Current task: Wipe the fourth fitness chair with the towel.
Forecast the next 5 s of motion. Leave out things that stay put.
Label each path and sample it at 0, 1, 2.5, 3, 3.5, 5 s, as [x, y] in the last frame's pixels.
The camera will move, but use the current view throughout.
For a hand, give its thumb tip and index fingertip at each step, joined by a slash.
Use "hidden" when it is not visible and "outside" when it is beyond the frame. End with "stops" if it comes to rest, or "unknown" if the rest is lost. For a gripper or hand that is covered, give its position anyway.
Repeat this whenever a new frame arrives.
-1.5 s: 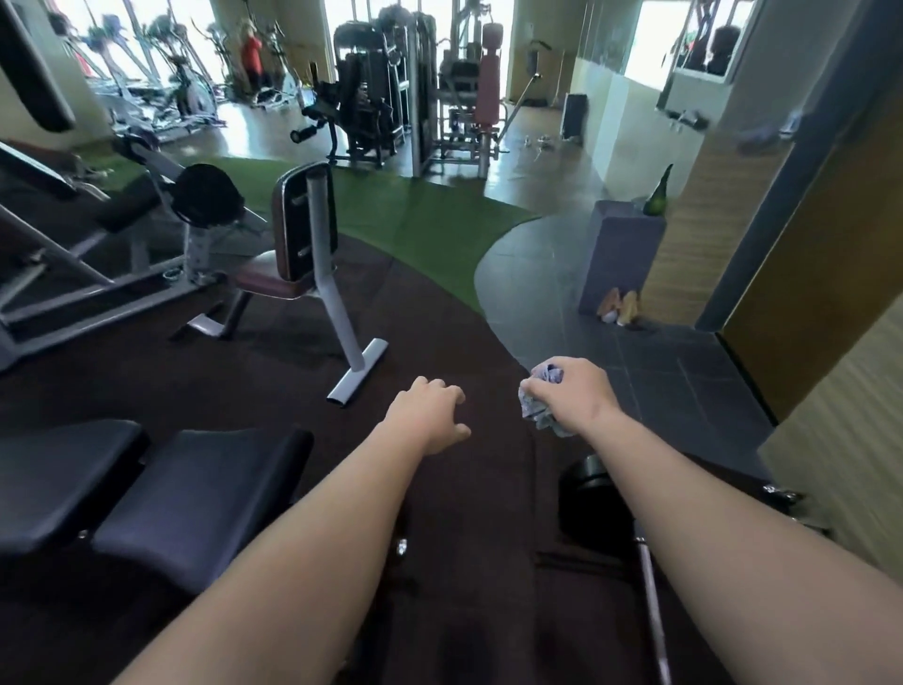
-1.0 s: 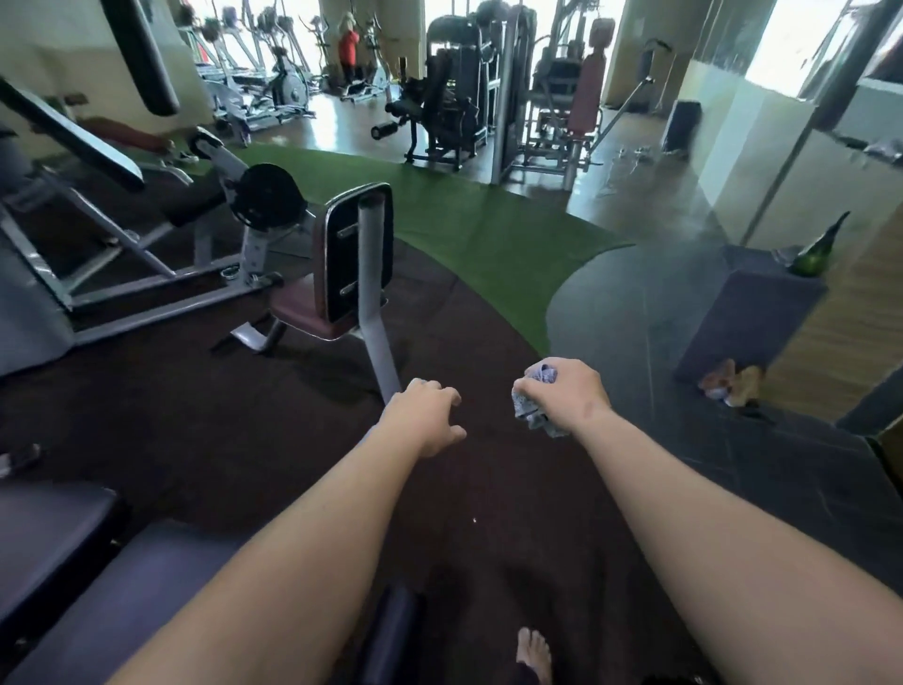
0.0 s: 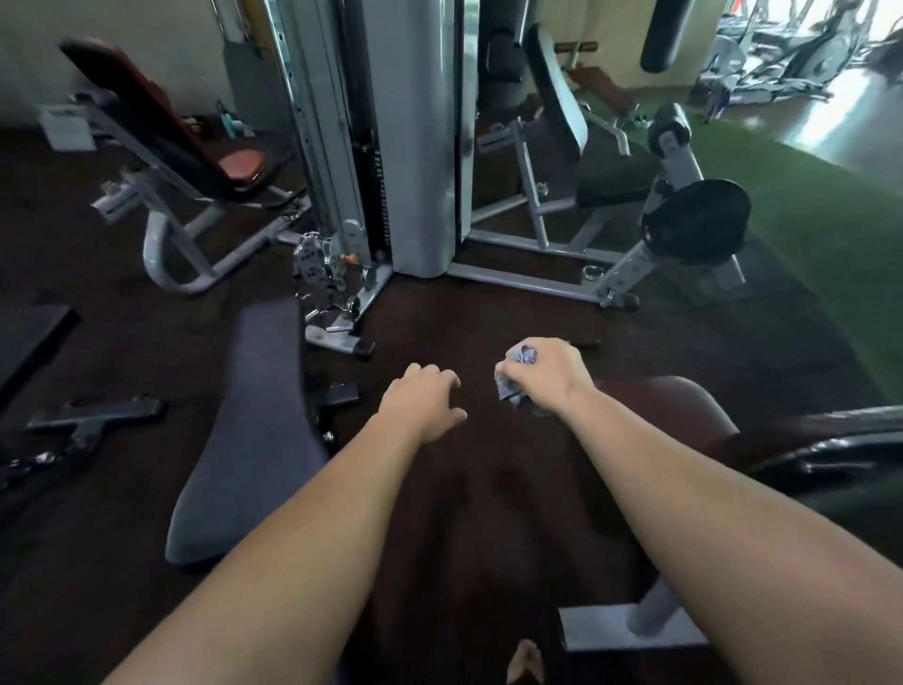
grey towel: [516, 376] [555, 206] [739, 273] [761, 317] [715, 347] [675, 463]
left hand: [465, 413]/[456, 385] [521, 211]/[531, 201] [743, 265]/[755, 276] [799, 325]/[786, 333] [730, 347]/[733, 362] [704, 433]/[725, 457]
right hand: [501, 367]/[509, 377] [551, 195]/[554, 205] [779, 264]/[753, 281] [754, 309]/[753, 309] [722, 348]/[719, 352] [703, 456]/[707, 490]

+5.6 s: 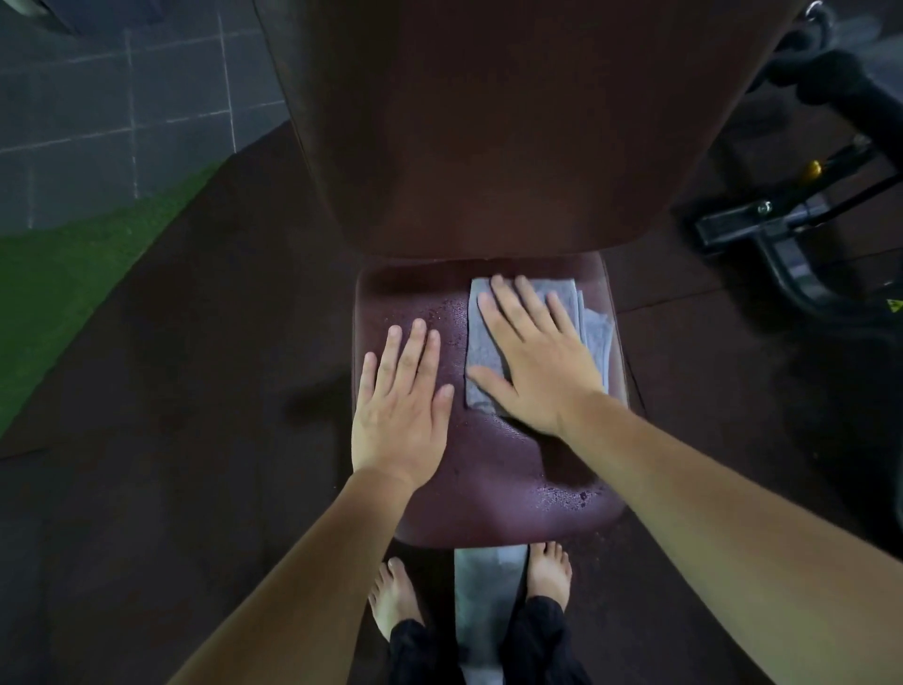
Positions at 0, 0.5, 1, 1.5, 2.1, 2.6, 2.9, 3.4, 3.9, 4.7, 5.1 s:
grey towel: [536, 346] [561, 357] [576, 403] [564, 462] [551, 395] [537, 345] [509, 325] [462, 356] [427, 354] [418, 413] [419, 420]
left hand: [439, 385]/[425, 334] [440, 384]/[424, 334] [439, 384]/[423, 333] [440, 384]/[422, 333] [440, 384]/[423, 334] [436, 388]/[418, 333] [359, 383]/[339, 330] [352, 417]/[347, 347] [361, 463]/[348, 359] [372, 507]/[347, 390] [375, 510]/[348, 401]
right hand: [474, 366]/[493, 294] [511, 373]/[528, 302] [528, 424]/[545, 350] [503, 471]/[514, 394] [496, 393]/[503, 326] [480, 362]/[491, 296] [457, 345]/[466, 285] [409, 375]/[418, 310] [366, 369]/[376, 301] [361, 447]/[368, 366] [362, 468]/[373, 384]

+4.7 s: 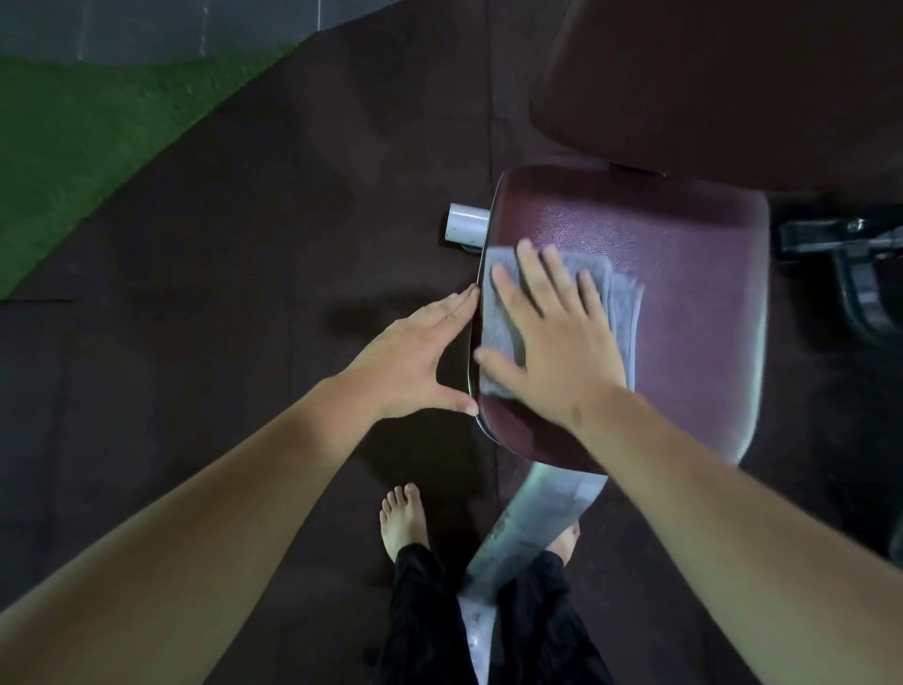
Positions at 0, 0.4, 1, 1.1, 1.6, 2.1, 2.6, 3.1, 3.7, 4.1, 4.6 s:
grey towel: [557, 322] [557, 329] [575, 396] [640, 397] [592, 384] [570, 339] [557, 303] [646, 237] [696, 298] [724, 272] [713, 373]
right hand: [487, 345]/[509, 262] [484, 366]/[512, 283] [518, 406]/[542, 332] [566, 403]/[592, 331] [541, 392]/[566, 321] [503, 341]/[530, 271] [493, 293]/[514, 226] [581, 217]/[626, 171] [628, 286]/[666, 228] [664, 262]/[706, 211] [641, 382]/[678, 321]

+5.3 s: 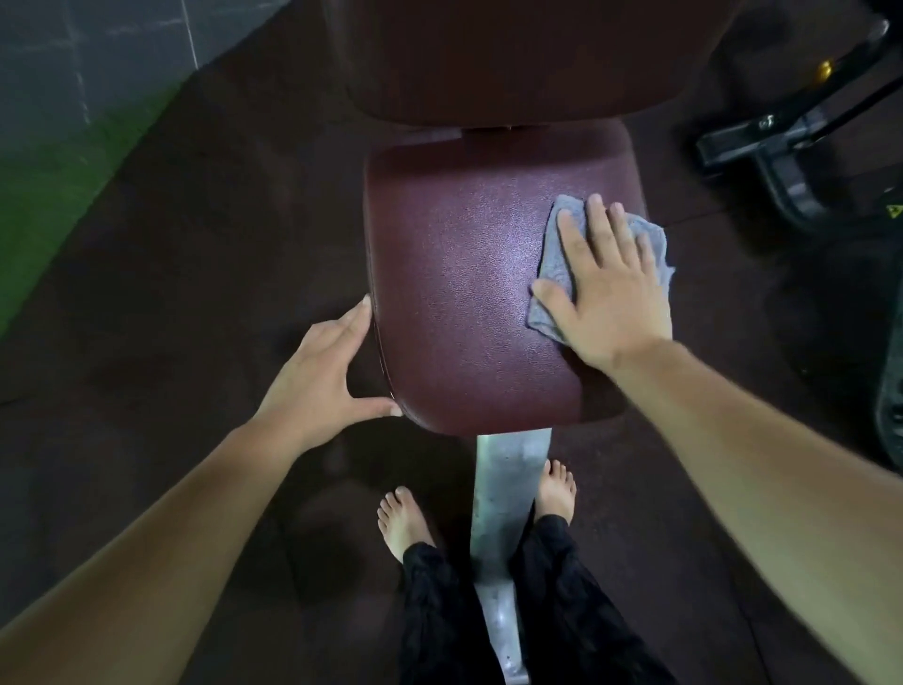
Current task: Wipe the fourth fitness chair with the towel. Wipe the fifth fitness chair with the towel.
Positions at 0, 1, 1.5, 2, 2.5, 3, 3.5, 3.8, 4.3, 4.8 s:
grey towel: [600, 274] [435, 200] [444, 270] [460, 304] [461, 352] [463, 365] [302, 374] outside hidden hidden
left hand: [400, 409]/[364, 292] [400, 411]/[365, 293] [401, 408]/[364, 294] [399, 406]/[363, 294] [399, 397]/[373, 346] [409, 376]/[408, 385] [209, 343]/[271, 335] outside unknown
right hand: [548, 276]/[579, 214] [371, 222]/[383, 158] [389, 306]/[398, 238] [397, 318]/[409, 249] [448, 339]/[445, 266] [460, 347]/[470, 324] [268, 437]/[229, 328] outside unknown

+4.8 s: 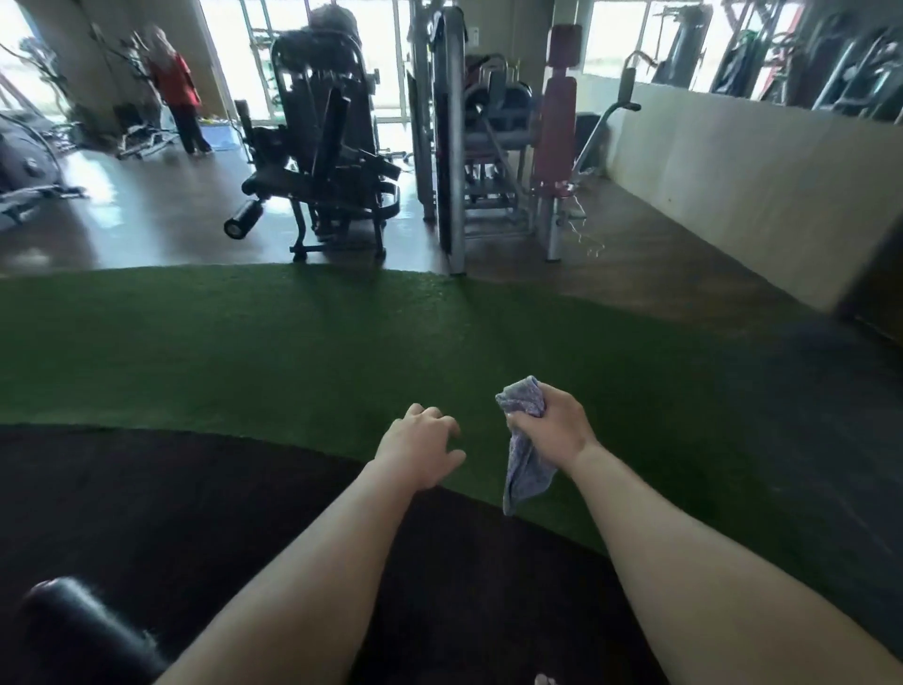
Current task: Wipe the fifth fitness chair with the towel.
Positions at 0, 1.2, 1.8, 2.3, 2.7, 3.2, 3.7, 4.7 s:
grey towel: [526, 443] [223, 270] [15, 287] outside outside outside outside outside
left hand: [462, 450]/[457, 428] [189, 295]/[176, 293] outside outside outside outside outside outside
right hand: [510, 418]/[514, 416] [196, 261]/[189, 255] outside outside outside outside outside outside

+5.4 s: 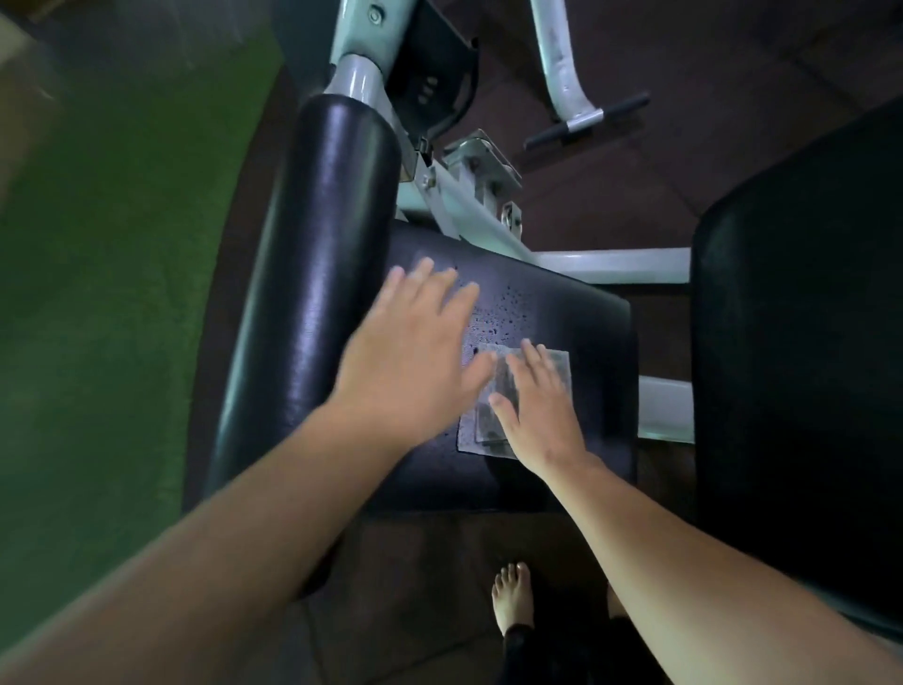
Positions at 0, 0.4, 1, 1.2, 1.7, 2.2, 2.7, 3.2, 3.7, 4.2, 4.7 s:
grey towel: [515, 401] [515, 386] [506, 367] [506, 322] [553, 329] [588, 375] [582, 404] [577, 466] [473, 441] [476, 338] [434, 291]
left hand: [491, 340]/[464, 276] [379, 321]/[360, 234] [367, 319]/[362, 239] [365, 313]/[360, 235] stops
right hand: [495, 390]/[512, 350] [478, 389]/[493, 342] [467, 362]/[495, 320] [467, 320]/[495, 281] [518, 332]/[551, 297] [553, 357]/[594, 331] [555, 390]/[597, 365] [541, 449]/[584, 419] [442, 418]/[474, 372] [430, 336]/[459, 292] [387, 289]/[414, 245]

